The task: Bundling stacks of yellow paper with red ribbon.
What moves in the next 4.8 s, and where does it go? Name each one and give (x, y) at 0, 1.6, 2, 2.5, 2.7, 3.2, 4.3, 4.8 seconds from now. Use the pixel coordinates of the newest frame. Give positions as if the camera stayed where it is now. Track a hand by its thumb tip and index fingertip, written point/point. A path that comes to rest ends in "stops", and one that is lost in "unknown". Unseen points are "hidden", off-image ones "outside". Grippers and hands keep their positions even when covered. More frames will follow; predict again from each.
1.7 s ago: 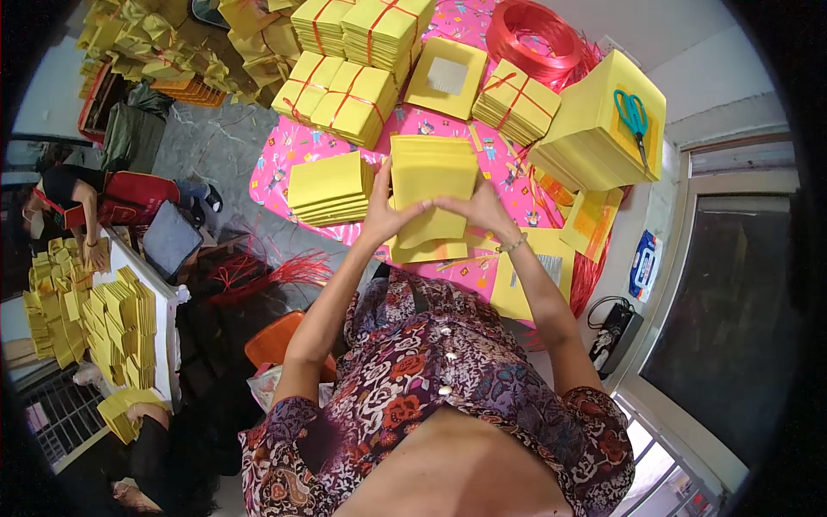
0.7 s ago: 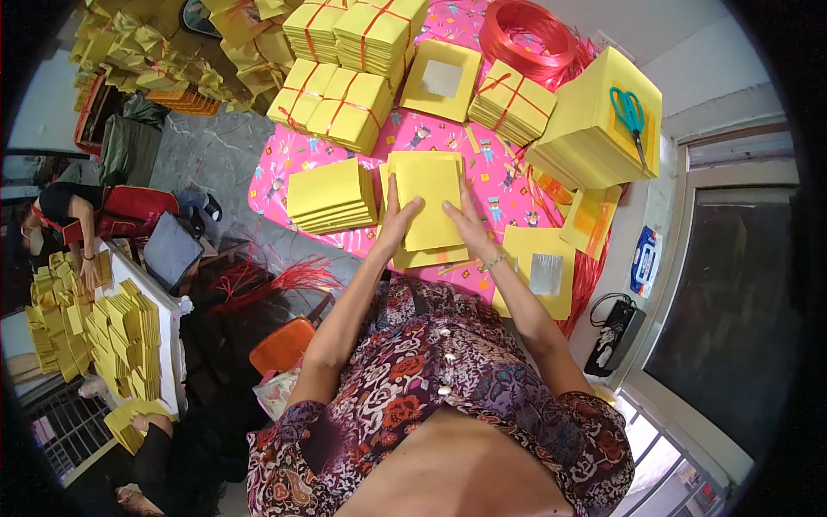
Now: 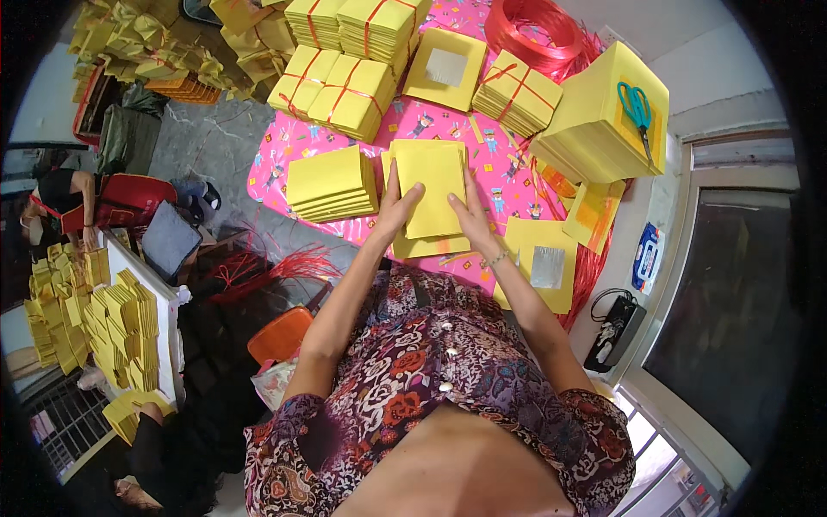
stack of folded yellow paper: (430, 189) (422, 194) (429, 212) stops
stack of folded yellow paper: (331, 184) (331, 184) (331, 184) (335, 185) (339, 184) (337, 184) (442, 154) (451, 156)
left hand: (420, 185)/(396, 159) (433, 208)/(394, 165) (324, 198)/(322, 205) (321, 189)/(334, 191) (328, 196)/(339, 194) (326, 196)/(332, 193) (401, 222)/(425, 213) (440, 223)/(372, 160)
right hand: (447, 195)/(464, 169) (455, 200)/(466, 168) (460, 197)/(459, 176) (469, 197)/(471, 176) (476, 196)/(478, 176) (465, 191)/(465, 171) (429, 204)/(447, 168) (431, 210)/(493, 158)

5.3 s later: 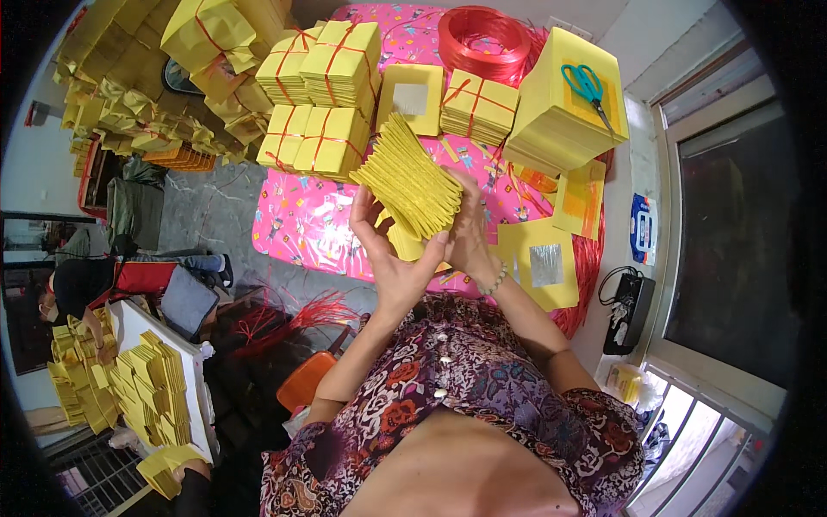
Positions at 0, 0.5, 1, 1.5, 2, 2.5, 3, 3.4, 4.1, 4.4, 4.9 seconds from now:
stack of folded yellow paper: (408, 178) (409, 178) (411, 175) (412, 173) (410, 173) (415, 200) (412, 219) (410, 215) (401, 265) (336, 222) (262, 318)
thin set of folded yellow paper: hidden hidden hidden hidden hidden hidden hidden hidden (410, 197) (405, 145) (336, 239)
left hand: (441, 232)/(364, 185) (443, 227)/(370, 183) (445, 227)/(373, 182) (448, 225)/(373, 178) (450, 219)/(368, 175) (391, 203)/(343, 156) (387, 210)/(402, 198) (390, 212)/(392, 195) (365, 204)/(388, 198) (301, 232)/(327, 210) (246, 345)/(245, 315)
right hand: (414, 227)/(453, 171) (414, 226)/(453, 172) (415, 224)/(455, 171) (415, 222)/(456, 168) (415, 219)/(452, 170) (433, 215)/(454, 157) (435, 208)/(456, 169) (433, 217)/(449, 195) (439, 182)/(442, 188) (446, 147)/(435, 142) (342, 247)/(341, 243)

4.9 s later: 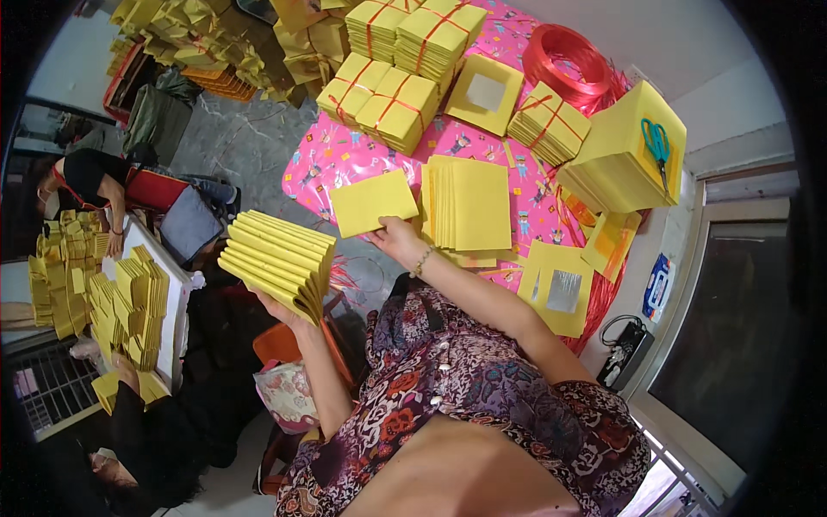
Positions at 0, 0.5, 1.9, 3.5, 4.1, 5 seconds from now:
stack of folded yellow paper: (278, 262) (352, 235) (502, 178) (470, 205) (487, 180) (480, 212)
left hand: (250, 287)/(257, 255) (302, 244)/(325, 221) (493, 219)/(457, 146) (460, 243)/(448, 189) (464, 227)/(423, 154) (442, 240)/(443, 194)
right hand: (377, 213)/(375, 209) (396, 194)/(384, 194) (499, 228)/(529, 171) (465, 247)/(509, 181) (487, 208)/(496, 168) (502, 207)/(490, 198)

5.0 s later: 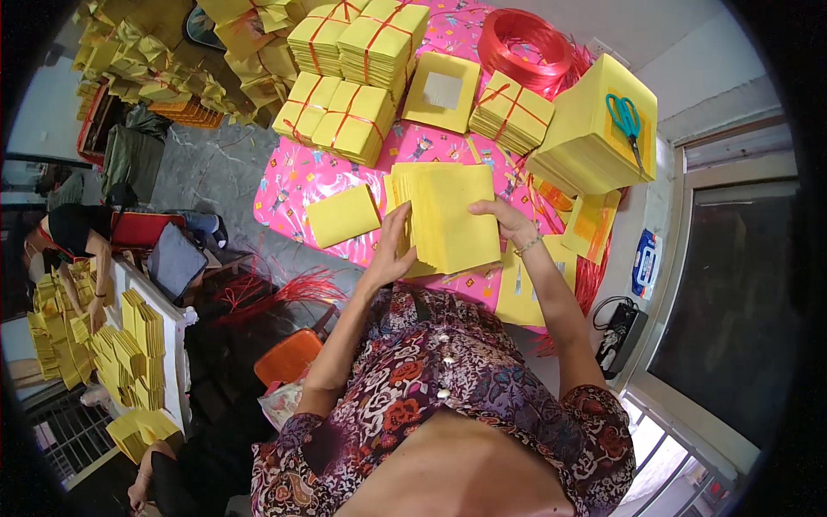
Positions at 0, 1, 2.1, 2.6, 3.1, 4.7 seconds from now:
stack of folded yellow paper: (448, 216) (440, 213) (435, 214) stops
left hand: (414, 249)/(408, 204) (420, 213)/(399, 189) (391, 206)/(402, 199) (398, 205)/(412, 197) (403, 202)/(408, 190) (396, 211)/(396, 193)

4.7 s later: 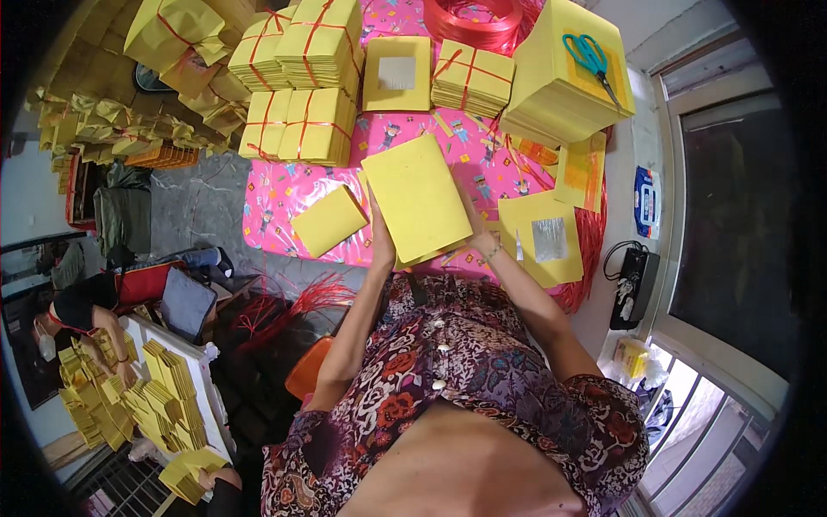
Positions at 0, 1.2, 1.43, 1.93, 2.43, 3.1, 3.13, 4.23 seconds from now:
left hand: (378, 204)/(376, 185) (359, 187)/(371, 174) (351, 172)/(368, 157) (370, 188)/(378, 176) (372, 122)/(394, 138) (403, 137)/(414, 152) (404, 140)/(414, 150) (404, 152)/(413, 159)
right hand: (458, 181)/(431, 177) (461, 175)/(440, 163) (464, 178)/(443, 166) (457, 181)/(439, 171) (464, 226)/(431, 238) (466, 207)/(430, 196) stops

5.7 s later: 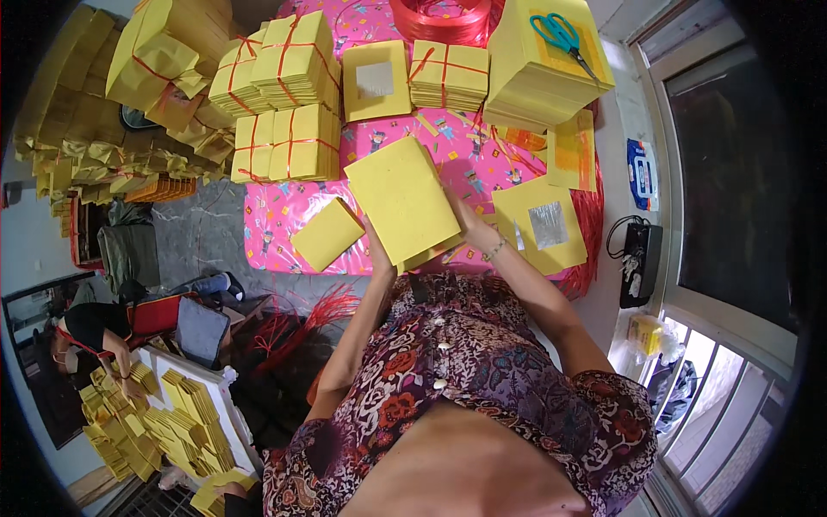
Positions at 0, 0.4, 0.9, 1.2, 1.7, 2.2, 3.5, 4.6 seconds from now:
red ribbon strand: hidden hidden hidden hidden hidden hidden (482, 223) (435, 152)
left hand: (367, 217)/(373, 204) (366, 194)/(351, 171) (398, 196)/(349, 154) (398, 195)/(384, 132) (397, 194)/(401, 156) (395, 190)/(397, 149) (469, 206)/(486, 223) (305, 167)/(333, 144)
right hand: (442, 184)/(428, 183) (449, 165)/(428, 164) (434, 177)/(433, 166) (447, 186)/(450, 168) (436, 260)/(426, 244) (498, 198)/(501, 197) (497, 225)/(507, 224) (517, 146)/(510, 145)

